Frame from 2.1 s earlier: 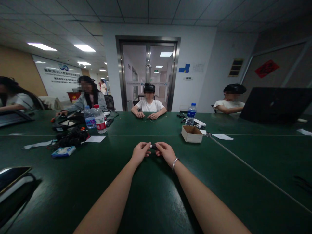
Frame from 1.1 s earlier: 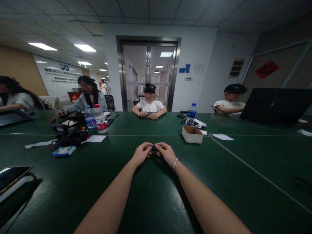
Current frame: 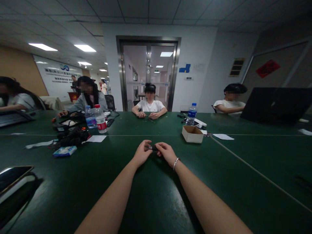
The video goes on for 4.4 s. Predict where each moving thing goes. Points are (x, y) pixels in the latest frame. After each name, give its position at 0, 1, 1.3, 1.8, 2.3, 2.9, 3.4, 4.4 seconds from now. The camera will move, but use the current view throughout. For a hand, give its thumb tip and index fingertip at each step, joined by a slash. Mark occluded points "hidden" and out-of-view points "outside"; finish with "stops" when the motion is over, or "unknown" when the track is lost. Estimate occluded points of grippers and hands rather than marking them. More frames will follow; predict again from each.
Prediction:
left hand: (152, 147)/(151, 143) (151, 146)/(153, 146) (152, 148)/(153, 144) (152, 144)/(151, 150) (152, 149)/(153, 146) (151, 148)/(152, 144) (151, 145)/(153, 148) (152, 145)/(150, 153)
right hand: (155, 145)/(155, 146) (155, 145)/(155, 147) (155, 146)/(155, 146) (154, 153)/(152, 147) stops

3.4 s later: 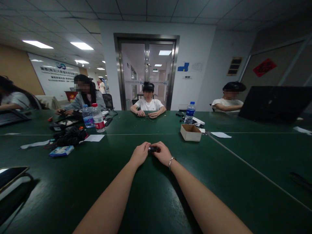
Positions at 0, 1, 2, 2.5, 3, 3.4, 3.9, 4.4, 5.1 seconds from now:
left hand: (150, 144)/(152, 147) (150, 143)/(148, 152) (151, 145)/(149, 149) (150, 145)/(151, 147) (150, 145)/(149, 148) (150, 144)/(149, 147) (149, 146)/(151, 146) (149, 144)/(149, 151) (149, 143)/(148, 153)

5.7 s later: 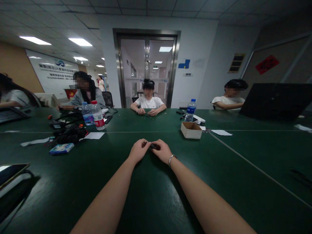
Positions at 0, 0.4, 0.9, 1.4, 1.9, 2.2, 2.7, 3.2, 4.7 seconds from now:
left hand: (150, 143)/(149, 146) (151, 145)/(154, 141) (153, 149)/(157, 146) (153, 149)/(156, 145) (155, 149)/(155, 147) (155, 149)/(153, 147) (155, 147)/(151, 148) (155, 148)/(153, 146) (152, 146)/(151, 143)

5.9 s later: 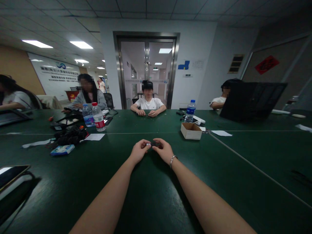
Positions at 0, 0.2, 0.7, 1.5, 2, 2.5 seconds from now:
right hand: (153, 147)/(153, 141) (154, 143)/(154, 140) (156, 140)/(155, 146) (151, 148)/(153, 143) (150, 148)/(151, 143) (153, 142)/(152, 144)

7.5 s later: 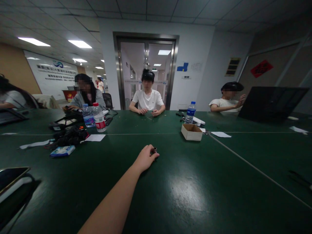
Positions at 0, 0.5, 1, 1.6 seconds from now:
left hand: (159, 154)/(156, 153) (159, 154)/(157, 153) (158, 152)/(156, 152) (154, 145)/(152, 148)

